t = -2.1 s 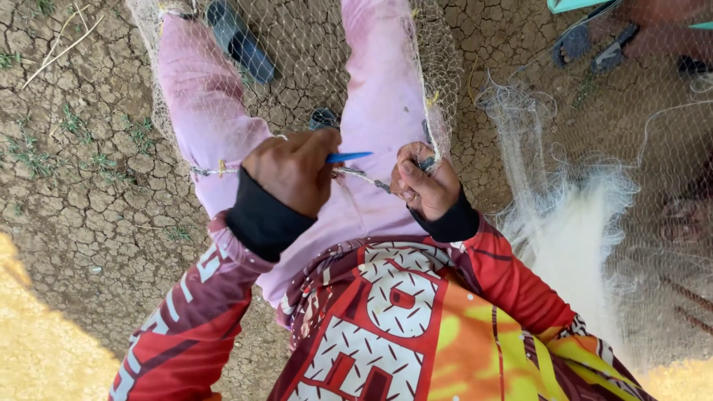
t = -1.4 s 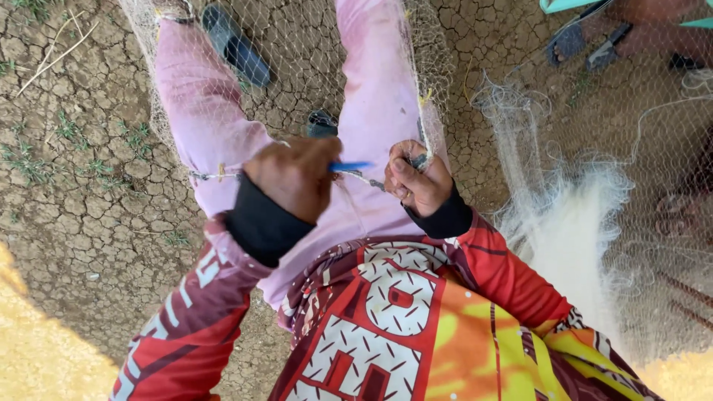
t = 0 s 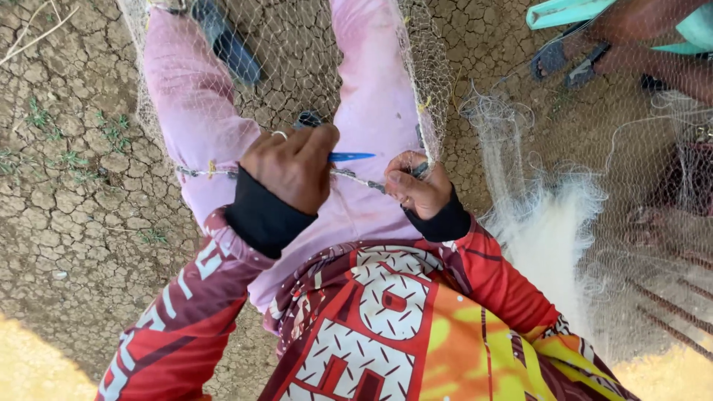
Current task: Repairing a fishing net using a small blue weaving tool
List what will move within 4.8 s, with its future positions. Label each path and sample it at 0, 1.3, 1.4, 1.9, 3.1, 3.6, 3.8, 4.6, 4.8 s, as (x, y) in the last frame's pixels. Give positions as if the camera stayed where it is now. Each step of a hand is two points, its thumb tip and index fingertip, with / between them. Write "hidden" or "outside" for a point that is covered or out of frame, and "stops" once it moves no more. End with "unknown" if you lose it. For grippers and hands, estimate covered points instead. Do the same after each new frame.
blue netting needle: (338, 157) (373, 206) (379, 224) (449, 270) (438, 277) (438, 236) (407, 220) (395, 204) (408, 203)
fishing net with weighted rope: (290, 84) (288, 87) (287, 87) (294, 84) (300, 89) (299, 92) (298, 93) (302, 93) (308, 94)
left hand: (327, 149)/(329, 145) (358, 213)/(369, 201) (365, 234)/(374, 224) (423, 276)/(448, 266) (416, 284)/(434, 269) (415, 240)/(423, 230) (387, 223)/(394, 214) (391, 213)/(406, 189) (400, 203)/(408, 187)
right hand: (391, 173)/(389, 177) (428, 167)/(417, 190) (425, 171)/(417, 185) (444, 184)/(435, 193) (411, 221)/(428, 202) (440, 208)/(416, 215) (443, 205)/(419, 216) (426, 203)/(407, 205) (407, 214)/(396, 207)

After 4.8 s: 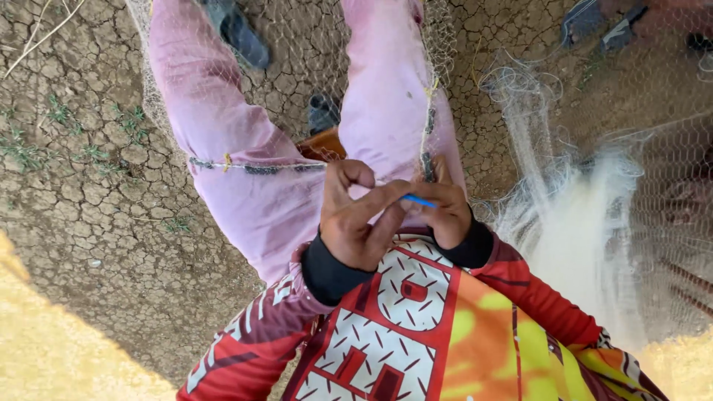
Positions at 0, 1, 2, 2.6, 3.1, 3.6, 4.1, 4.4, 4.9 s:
blue netting needle: (410, 198) (239, 130) hidden (429, 254) (418, 238) (435, 226) (317, 182) (358, 149) (386, 150)
fishing net with weighted rope: (299, 89) (308, 94) (287, 98) (292, 93) (293, 93) (287, 89) (296, 74) (302, 63) (311, 58)
left hand: (401, 199)/(409, 182) (229, 129)/(239, 123) (413, 272)/(420, 266) (415, 261)/(419, 252) (403, 250)/(410, 236) (430, 232)/(430, 219) (335, 184)/(336, 150) (348, 158)/(347, 142) (372, 135)/(366, 142)
right hand: (414, 206)/(402, 200) (401, 222)/(394, 222) (466, 204)/(434, 224) (435, 222)/(425, 212) (442, 192)/(439, 192) (439, 167)/(450, 146) (426, 165)/(418, 162) (424, 157)/(415, 153) (422, 160)/(414, 158)

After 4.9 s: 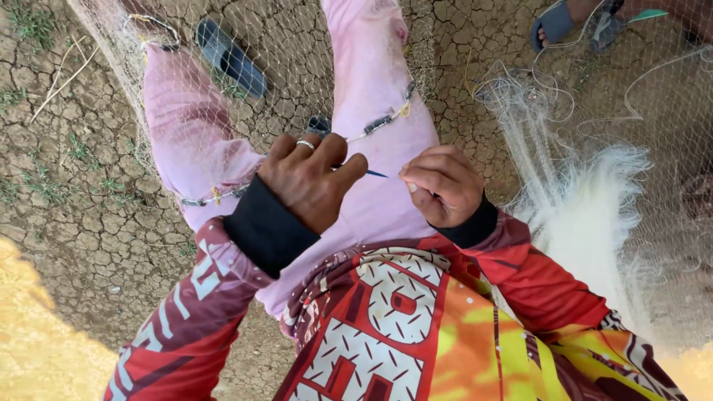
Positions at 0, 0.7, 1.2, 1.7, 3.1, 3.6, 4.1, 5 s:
blue netting needle: (369, 173) (472, 312) (359, 188) (385, 179) (404, 241) (437, 259) (360, 192) (390, 178)
fishing net with weighted rope: (292, 89) (292, 87) (286, 97) (284, 96) (309, 98) (280, 119) (284, 112) (259, 103)
left hand: (354, 160)/(350, 166) (466, 313)/(474, 306) (356, 195)/(361, 184) (392, 186)/(383, 153) (394, 250)/(394, 239) (426, 264)/(423, 258) (357, 198)/(358, 180) (390, 190)/(388, 174)
right hand: (408, 179)/(400, 177) (381, 195)/(387, 179) (392, 169)/(385, 179) (405, 153)/(396, 162) (412, 202)/(398, 203) (387, 200)/(410, 176) (403, 183)/(426, 126) (402, 176)/(412, 144)

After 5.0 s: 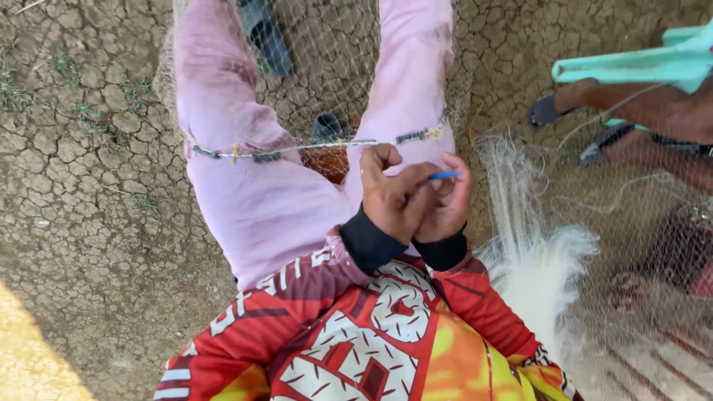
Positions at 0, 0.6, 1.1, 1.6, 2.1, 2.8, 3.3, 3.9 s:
blue netting needle: (435, 176) (395, 225) (355, 208) (352, 243) (329, 174) (453, 203) (359, 238) (389, 209)
fishing net with weighted rope: (320, 76) (316, 82) (322, 87) (343, 89) (356, 87) (362, 73) (347, 61) (339, 81)
left hand: (430, 187)/(434, 171) (384, 234)/(393, 219) (350, 224)/(363, 223) (334, 244)/(348, 231) (321, 177)/(325, 175) (443, 203)/(448, 182) (361, 248)/(370, 224) (380, 217)/(382, 207)
right hand: (427, 184)/(445, 159) (400, 192)/(407, 183) (402, 218)/(398, 213) (413, 214)/(407, 215) (414, 213)/(409, 217) (412, 228)/(403, 226) (401, 219)/(403, 212) (436, 182)/(422, 190)

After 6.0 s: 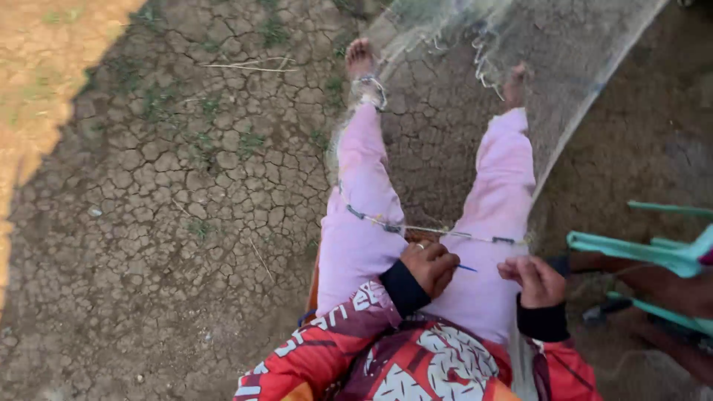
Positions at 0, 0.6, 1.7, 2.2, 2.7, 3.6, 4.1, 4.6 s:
blue netting needle: (461, 266) (473, 268) (454, 330) (440, 350) (431, 363) (499, 384) (467, 275) (503, 282)
fishing net with weighted rope: (440, 139) (441, 174) (476, 190) (488, 197) (482, 198) (478, 200) (469, 199) (466, 199)
left hand: (452, 270)/(456, 264) (473, 271)/(478, 267) (472, 325)/(479, 318) (428, 347)/(438, 341) (417, 352)/(427, 353) (480, 374)/(501, 371) (465, 279)/(464, 274) (500, 293)/(506, 271)
right hand: (521, 263)/(509, 265) (507, 275)/(491, 281) (489, 282)/(475, 284) (493, 294)/(476, 293) (490, 310)/(473, 294) (453, 307)/(490, 292) (480, 293)/(495, 270) (467, 289)/(501, 270)

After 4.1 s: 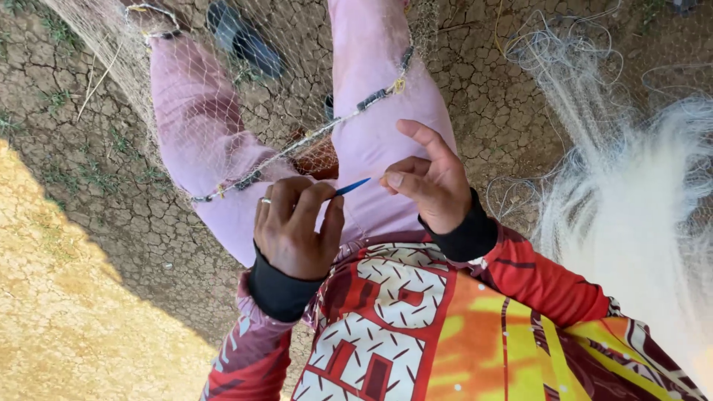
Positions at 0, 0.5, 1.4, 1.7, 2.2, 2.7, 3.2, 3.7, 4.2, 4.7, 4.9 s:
blue netting needle: (341, 190) (371, 173) (315, 254) (361, 306) (336, 195) (346, 178) (366, 192) (409, 304) (409, 286) (352, 190) (350, 194)
fishing net with weighted rope: (290, 87) (288, 88) (278, 93) (274, 94) (274, 95) (283, 89) (285, 86) (284, 88) (275, 88) stops
left hand: (342, 197)/(337, 192) (377, 188)/(366, 157) (332, 256)/(327, 229) (349, 305)/(371, 289) (323, 200)/(315, 189) (333, 182)/(330, 167) (350, 187)/(349, 173) (408, 280)/(406, 273) (399, 291)/(408, 268) (349, 193)/(347, 183) (357, 198)/(338, 176)
right hand: (389, 178)/(401, 124) (377, 182)/(403, 122) (373, 167)/(376, 131) (373, 190)/(365, 179) (403, 189)/(396, 185) (402, 193)/(398, 189) (401, 200)/(396, 196) (387, 208)/(383, 202) (371, 191)/(367, 182) (382, 170)/(378, 187) (381, 166)/(378, 185)

